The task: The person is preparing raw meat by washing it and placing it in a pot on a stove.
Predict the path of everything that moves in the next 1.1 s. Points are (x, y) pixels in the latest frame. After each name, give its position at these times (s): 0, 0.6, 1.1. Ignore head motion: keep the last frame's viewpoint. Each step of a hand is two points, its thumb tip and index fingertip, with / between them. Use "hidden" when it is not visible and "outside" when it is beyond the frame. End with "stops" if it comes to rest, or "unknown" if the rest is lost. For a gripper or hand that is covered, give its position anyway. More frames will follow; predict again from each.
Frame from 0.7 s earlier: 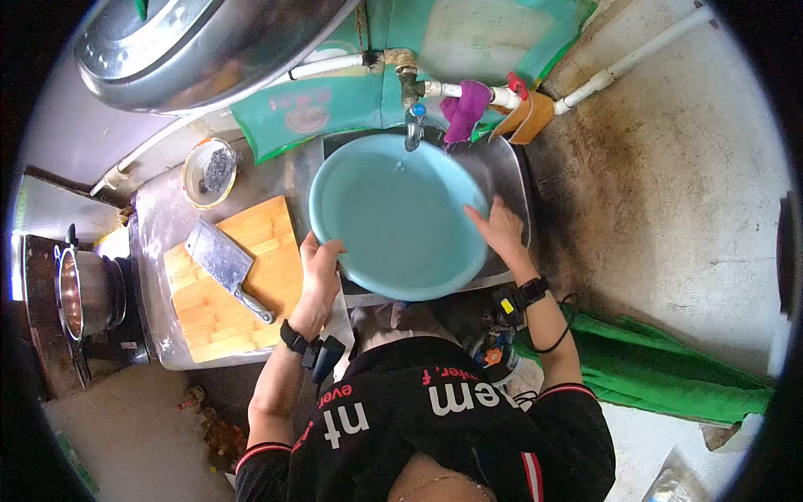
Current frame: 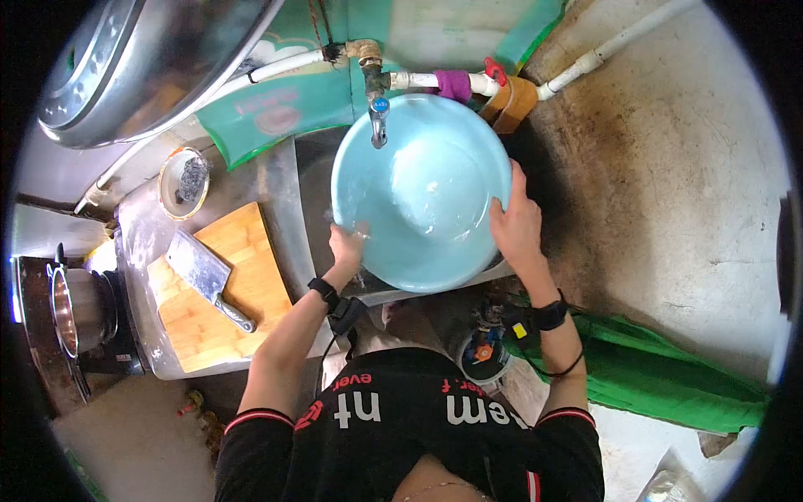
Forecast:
light blue plastic basin: (422, 193) (337, 194) (321, 186)
left hand: (359, 227)/(341, 226) (352, 234)/(340, 235) (385, 226)/(365, 224)
right hand: (495, 200)/(508, 178) (381, 217)/(374, 210) (346, 244)/(336, 226)

